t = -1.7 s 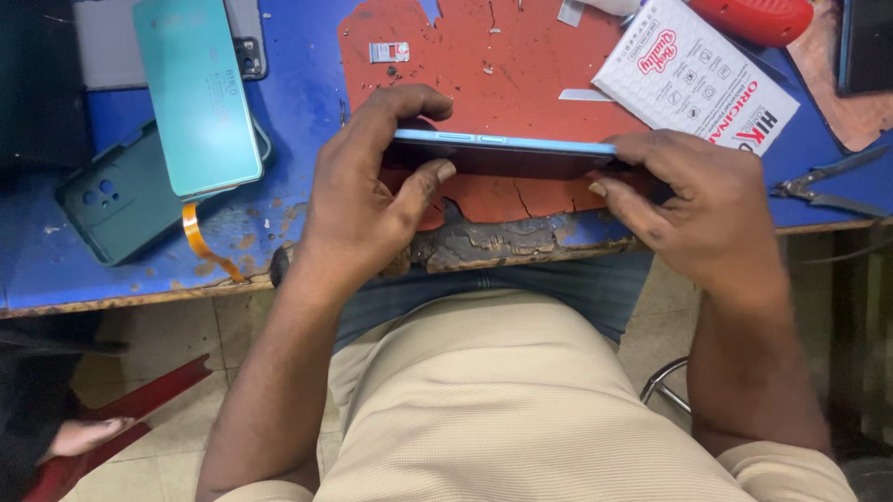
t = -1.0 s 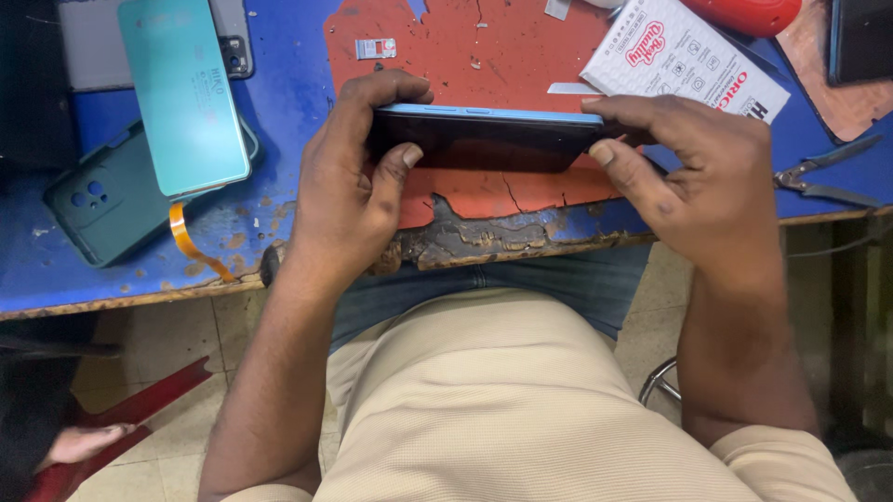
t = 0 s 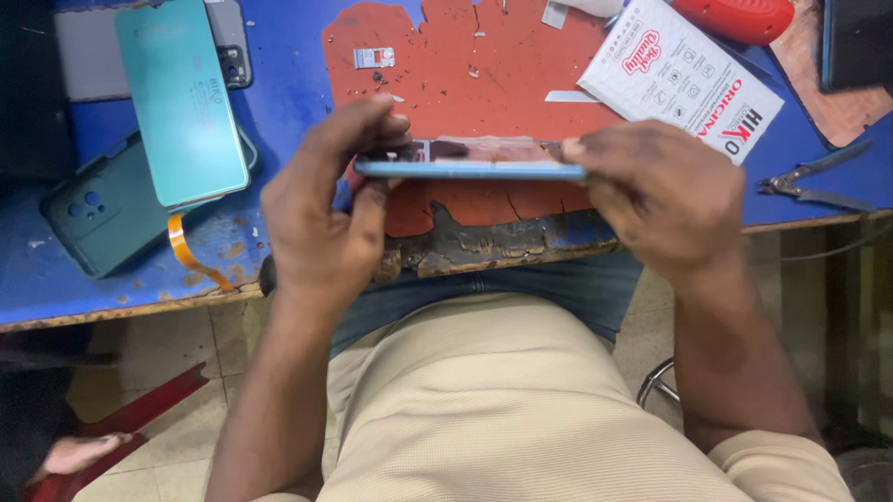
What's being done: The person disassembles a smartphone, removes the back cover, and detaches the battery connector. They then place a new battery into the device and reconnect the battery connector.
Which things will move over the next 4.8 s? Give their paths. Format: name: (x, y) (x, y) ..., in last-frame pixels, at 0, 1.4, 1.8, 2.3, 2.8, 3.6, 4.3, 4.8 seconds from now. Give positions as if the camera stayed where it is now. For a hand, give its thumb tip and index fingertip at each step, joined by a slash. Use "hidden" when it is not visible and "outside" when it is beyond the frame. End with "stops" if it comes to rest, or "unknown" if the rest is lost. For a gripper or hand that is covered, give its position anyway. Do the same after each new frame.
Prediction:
light blue smartphone without back cover: (470, 160) (427, 167) (381, 172) (330, 133) (318, 133) (285, 153) (291, 137) (287, 157)
black charging cable: (826, 252) (598, 175) (532, 177) (508, 154) (486, 156) (442, 156) (409, 133) (473, 197)
left hand: (385, 159)/(377, 87) (413, 219)/(386, 107) (369, 228)/(332, 109) (311, 200)/(251, 61) (304, 196)/(238, 57) (271, 223)/(199, 77) (256, 208)/(180, 58) (263, 227)/(170, 102)
right hand: (582, 160)/(578, 140) (568, 181)/(591, 150) (538, 180)/(523, 151) (485, 162)/(504, 133) (462, 160)/(492, 137) (445, 182)/(453, 124) (456, 162)/(452, 132) (370, 202)/(334, 146)

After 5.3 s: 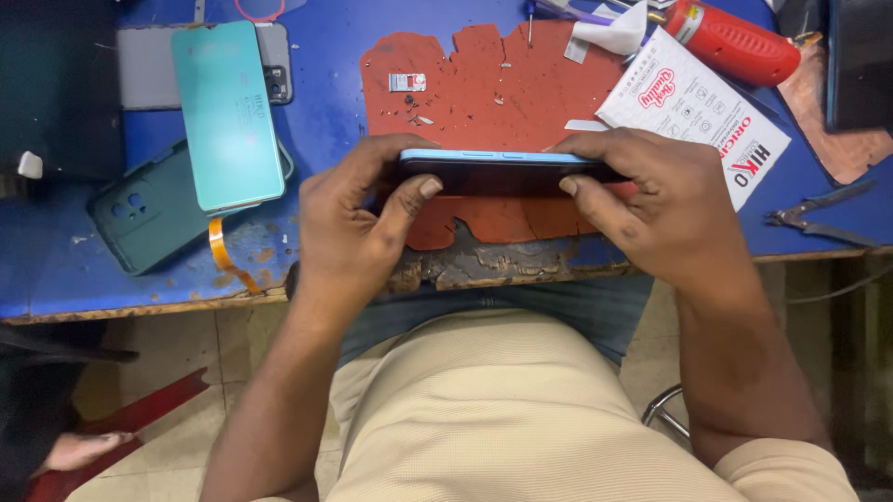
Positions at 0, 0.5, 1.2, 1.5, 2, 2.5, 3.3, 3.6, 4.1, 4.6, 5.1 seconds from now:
light blue smartphone without back cover: (500, 172) (493, 166) (478, 172) (480, 169) (481, 174) (478, 176) (473, 180) (471, 177) (475, 178) (478, 184) (487, 183)
left hand: (432, 178)/(417, 148) (420, 182)/(413, 136) (404, 169)/(398, 108) (402, 177)/(399, 117) (399, 183)/(397, 130) (400, 187)/(396, 131) (382, 212)/(383, 144) (384, 208)/(387, 134) (381, 213)/(385, 140) (388, 210)/(400, 158) (410, 204)/(418, 154)
right hand: (573, 182)/(565, 146) (574, 154)/(574, 117) (575, 123)/(460, 154) (617, 115)/(490, 144) (642, 91)/(501, 140) (640, 98)/(507, 146) (639, 106)/(509, 150) (618, 84)/(494, 143) (557, 106)/(507, 101) (521, 196)/(505, 159) (533, 194)/(510, 154)

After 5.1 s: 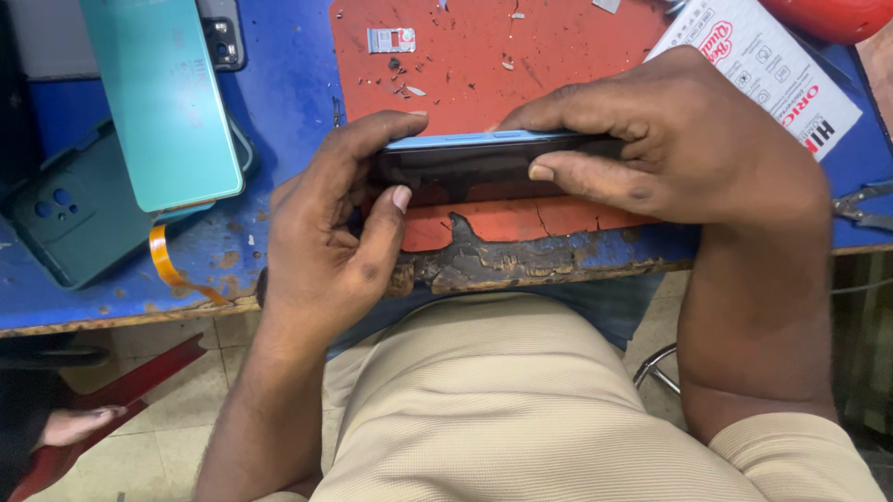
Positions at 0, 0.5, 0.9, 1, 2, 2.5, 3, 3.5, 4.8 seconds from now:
light blue smartphone without back cover: (491, 162) (491, 166) (496, 170) (499, 168) (467, 177) (492, 169) (495, 171) (560, 136) (559, 147)
left hand: (398, 187)/(407, 127) (403, 188)/(412, 120) (405, 191)/(414, 128) (408, 190)/(418, 129) (405, 195)/(412, 129) (439, 173)/(423, 123) (443, 176)/(435, 129) (376, 161)/(398, 106) (434, 201)/(437, 176)
right hand: (546, 174)/(520, 125) (534, 171)/(512, 126) (536, 159)/(518, 125) (547, 143)/(530, 113) (475, 210)/(490, 147) (477, 229)/(501, 119) (475, 198)/(515, 117) (529, 169)/(606, 67) (507, 181)/(601, 101)

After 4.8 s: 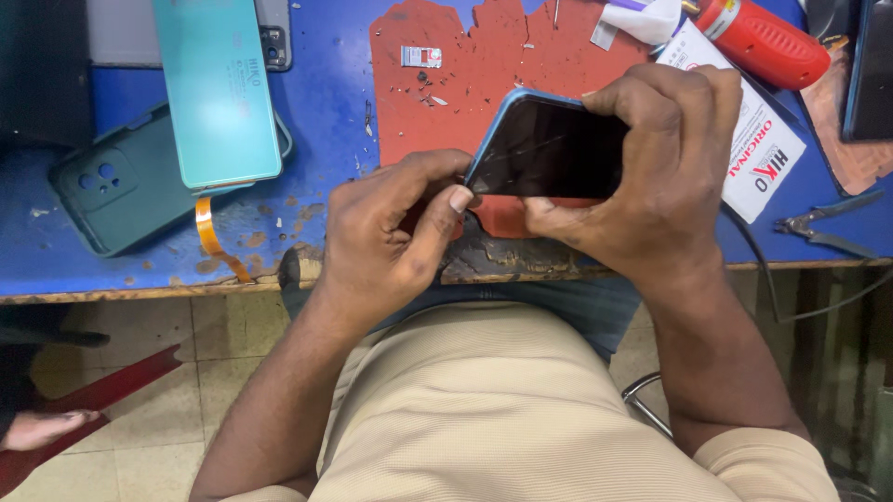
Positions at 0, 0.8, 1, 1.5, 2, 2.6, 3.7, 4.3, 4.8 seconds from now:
light blue smartphone without back cover: (569, 148) (620, 187) (607, 172) (555, 150) (545, 150) (542, 152) (535, 150) stops
left hand: (460, 190)/(464, 169) (464, 191)/(472, 169) (455, 186)/(465, 161) (450, 182)/(457, 161) (443, 178)/(453, 160) (440, 177)/(449, 160) (434, 175)/(440, 155) stops
right hand: (521, 180)/(606, 109) (552, 226)/(691, 142) (545, 206)/(666, 128) (531, 177)/(596, 116) (547, 173)/(582, 117) (531, 171)/(574, 117) (526, 169)/(568, 115) stops

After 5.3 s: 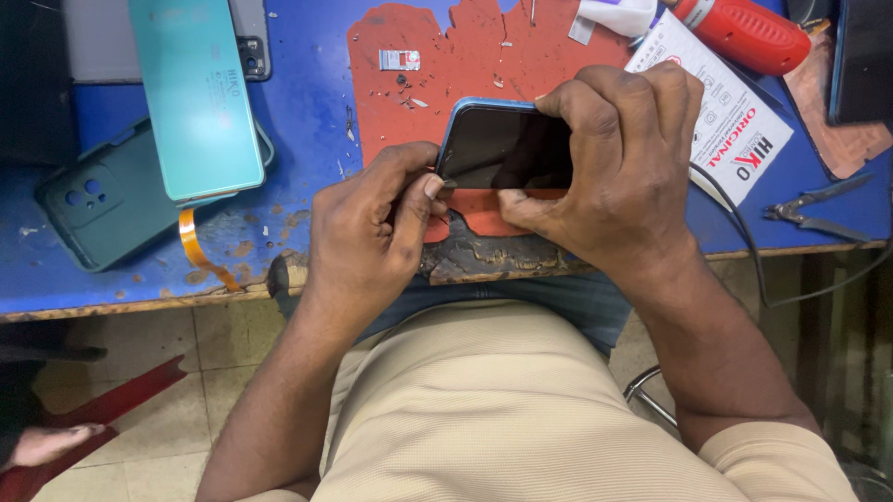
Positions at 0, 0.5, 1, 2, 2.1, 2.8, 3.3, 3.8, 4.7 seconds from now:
light blue smartphone without back cover: (530, 148) (531, 148) (531, 149) (531, 152) (531, 153) (531, 154) (528, 155) (537, 155) (540, 175)
right hand: (527, 170)/(562, 113) (538, 168)/(565, 114) (528, 173)/(565, 115) (526, 172)/(562, 118) (520, 173)/(564, 119) (522, 175)/(564, 118) (523, 175)/(561, 119) (566, 196)/(618, 100) (633, 185)/(640, 147)

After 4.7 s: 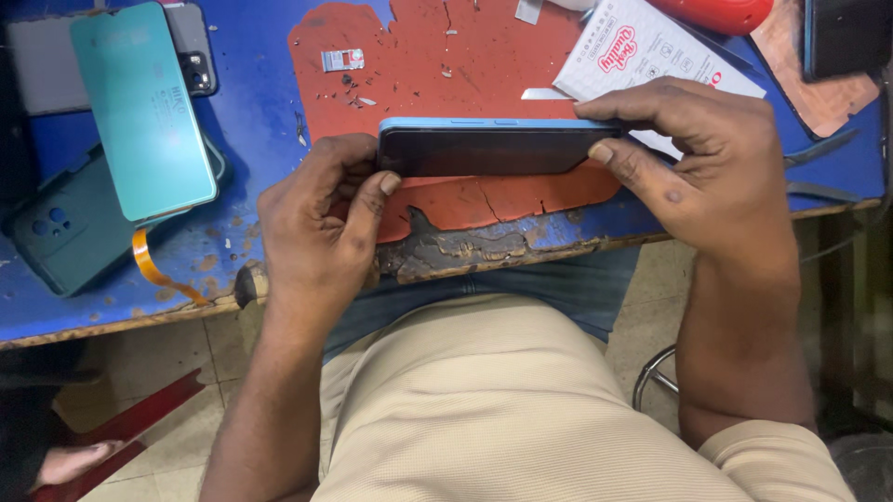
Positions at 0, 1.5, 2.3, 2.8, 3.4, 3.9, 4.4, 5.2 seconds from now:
light blue smartphone without back cover: (495, 146) (487, 132) (489, 154) (481, 158) (478, 157) (474, 160) (476, 142) (475, 157)
black charging cable: (656, 153) (656, 153) (656, 153) (656, 153) (656, 153) (656, 153) (629, 144) (624, 154)
left hand: (390, 169)/(378, 151) (378, 169)/(373, 137) (387, 173)/(371, 145) (384, 157)/(378, 142) (389, 151)/(383, 137) (411, 147)/(410, 139) (395, 156)/(404, 108) (394, 168)/(398, 130)
right hand: (592, 147)/(593, 106) (619, 117)/(601, 74) (574, 152)/(578, 128) (566, 154)/(562, 117) (565, 146)/(557, 117) (543, 146)/(545, 119) (612, 150)/(609, 121) (597, 165)/(609, 147)

